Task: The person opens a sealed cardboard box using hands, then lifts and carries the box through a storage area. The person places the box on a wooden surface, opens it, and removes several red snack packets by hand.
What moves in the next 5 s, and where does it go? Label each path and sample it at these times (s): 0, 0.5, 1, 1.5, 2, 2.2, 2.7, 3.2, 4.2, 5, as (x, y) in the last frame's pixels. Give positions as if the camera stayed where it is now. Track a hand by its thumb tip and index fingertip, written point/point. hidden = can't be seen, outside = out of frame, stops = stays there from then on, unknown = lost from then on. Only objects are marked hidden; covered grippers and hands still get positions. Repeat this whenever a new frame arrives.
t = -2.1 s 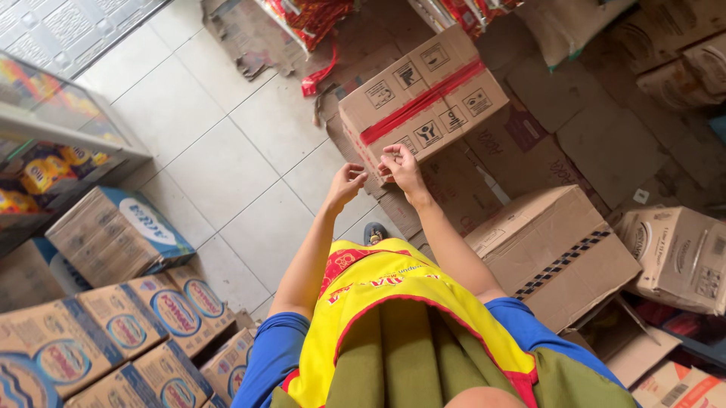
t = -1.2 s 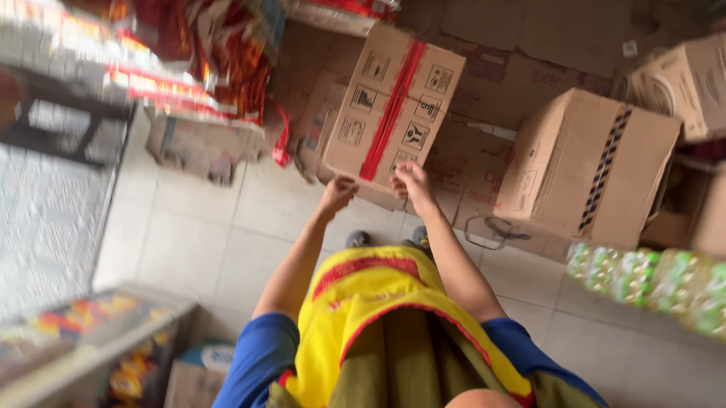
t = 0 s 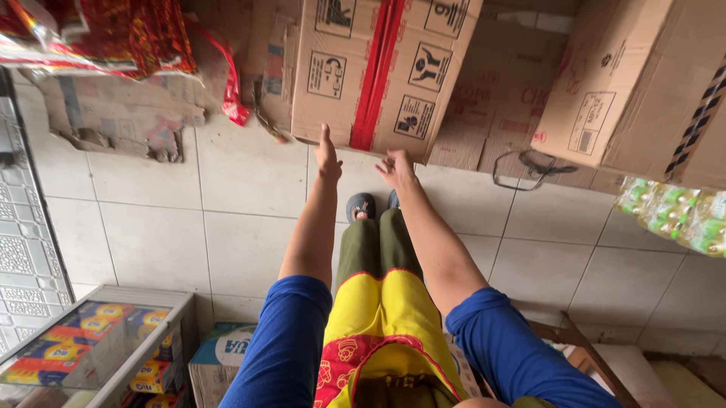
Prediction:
Qtela cardboard snack box: (380, 62) (380, 62) (371, 79) (372, 83) (359, 116) (355, 149) (339, 152) (412, 120) (511, 126) (533, 133)
red packing tape strip: (378, 68) (378, 68) (378, 68) (378, 68) (370, 92) (385, 90) (434, 109) (480, 131) (499, 156) (499, 156)
left hand: (324, 103)/(322, 118) (323, 91)/(336, 110) (333, 91)/(338, 106) (344, 87)/(356, 98) (337, 82)/(337, 95) (357, 67)/(356, 84) (434, 82)/(424, 84) (471, 125)/(482, 38) (525, 171)/(482, 80) (508, 172)/(482, 81)
right hand: (377, 126)/(380, 132) (389, 125)/(385, 140) (394, 124)/(388, 132) (407, 118)/(400, 134) (375, 147)/(369, 133) (358, 141)/(372, 113) (419, 135)/(427, 124) (466, 141)/(466, 145) (485, 167)/(501, 169) (480, 170)/(488, 160)

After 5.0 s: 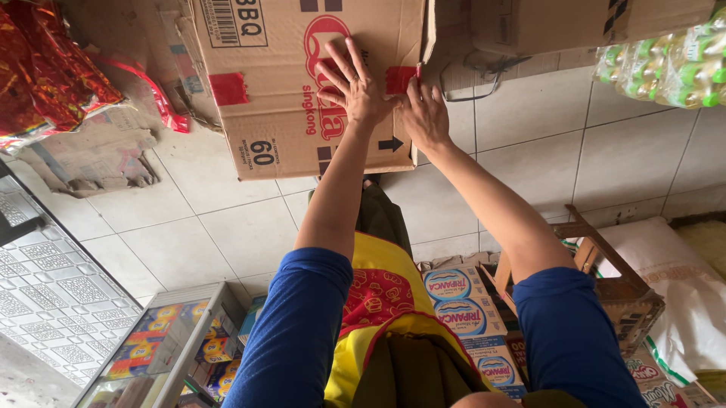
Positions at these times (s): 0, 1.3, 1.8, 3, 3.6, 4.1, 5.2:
Qtela cardboard snack box: (312, 77) (310, 79) (310, 79) (280, 73) (339, 60) outside outside
red packing tape strip: (402, 79) (401, 81) (401, 80) (402, 91) (434, 29) outside outside
left hand: (414, 93)/(336, 11) (415, 105)/(347, 17) (414, 108)/(349, 19) (385, 100)/(376, 72) (350, 86)/(353, 77) outside outside
right hand: (396, 99)/(401, 84) (398, 96)/(391, 81) (388, 81)/(395, 77) (431, 62)/(413, 52) (397, 34)/(393, 48) outside outside

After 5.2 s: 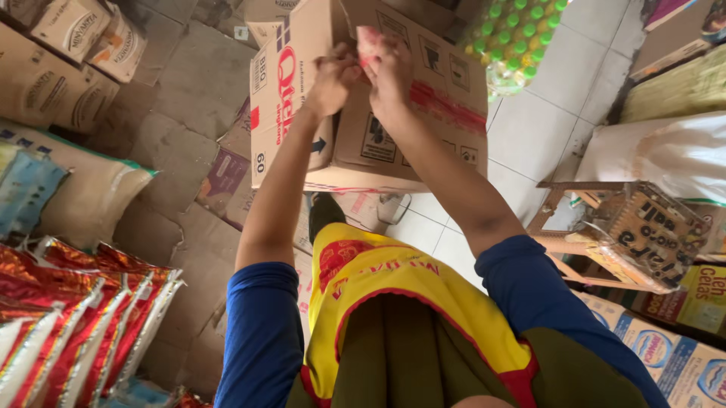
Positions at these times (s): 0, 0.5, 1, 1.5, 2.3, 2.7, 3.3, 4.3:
Qtela cardboard snack box: (365, 96) (344, 74) (329, 81) (323, 95) (314, 99) (320, 92) (319, 98) (311, 98)
red packing tape strip: (425, 100) (383, 95) (357, 99) (348, 95) (372, 91) (376, 107) (376, 110) (440, 125)
left hand: (364, 76)/(370, 80) (259, 42)/(277, 39) (273, 81)/(264, 20) (261, 84)/(251, 43) (322, 110)/(316, 66) (334, 110)/(322, 70) (324, 140)/(314, 72) (315, 135)/(299, 71)
right hand: (383, 38)/(378, 41) (326, 27)/(324, 24) (284, 45)/(284, 41) (362, 48)/(358, 49) (444, 35)/(467, 34) (323, 50)/(327, 23) (310, 93)/(327, 92) (455, 106)/(463, 114)

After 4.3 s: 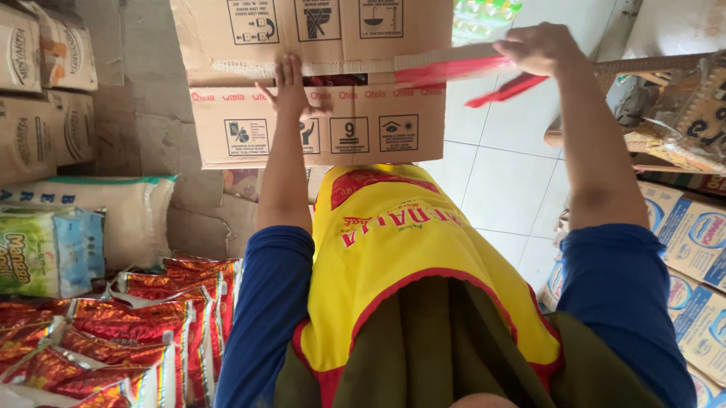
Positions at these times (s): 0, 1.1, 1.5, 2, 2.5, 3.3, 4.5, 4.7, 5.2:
red packing tape strip: (476, 70) (455, 77) (463, 77) (439, 85) (472, 90) (452, 97) (465, 109) (456, 93) (457, 78)
left hand: (335, 120)/(292, 46) (426, 100)/(434, 52) (428, 96)/(406, 36) (430, 112)/(404, 38) (427, 112)/(404, 36) (429, 113)/(403, 37) (428, 111)/(401, 43) (425, 107)/(397, 49) (393, 94)/(381, 53)

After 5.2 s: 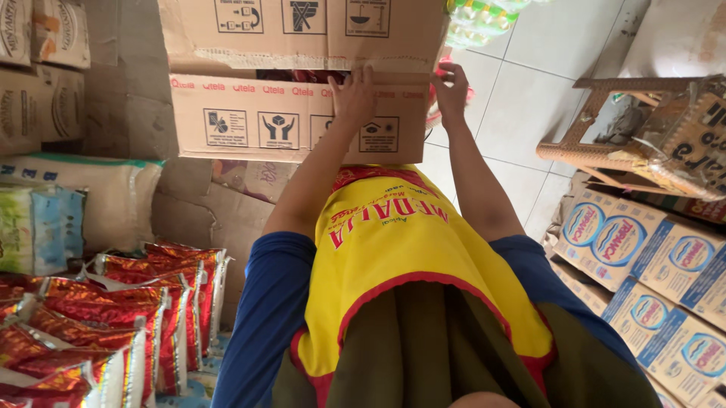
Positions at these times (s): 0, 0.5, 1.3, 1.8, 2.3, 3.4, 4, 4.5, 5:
Qtela cardboard snack box: (301, 74) (304, 72) (302, 66) (315, 36) (372, 46) (360, 44) (385, 51) (440, 89) (495, 133)
left hand: (378, 97)/(368, 54) (330, 91)/(321, 77) (337, 83)/(327, 96) (319, 57)/(302, 72) outside (291, 27)/(275, 34) outside (388, 5)/(361, 10) (468, 39)/(424, 48)
right hand: (426, 68)/(436, 56) (333, 66)/(336, 47) (318, 25)/outside unknown

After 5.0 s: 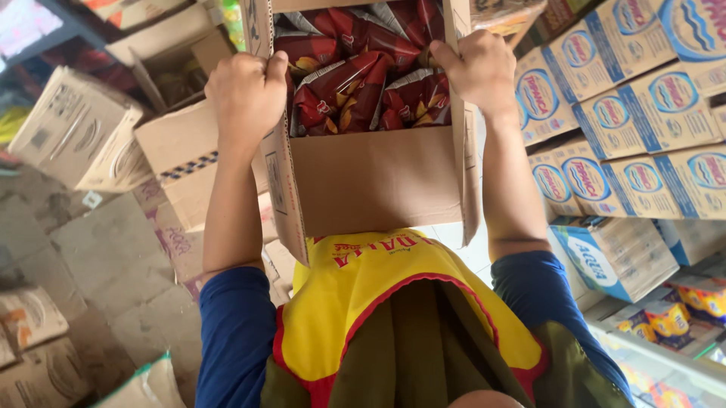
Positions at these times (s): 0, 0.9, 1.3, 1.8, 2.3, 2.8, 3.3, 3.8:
Qtela cardboard snack box: (363, 91) outside outside outside outside outside outside outside
left hand: (282, 53)/(266, 84) outside outside outside outside outside outside outside
right hand: (435, 43)/(462, 68) outside outside outside outside outside outside outside

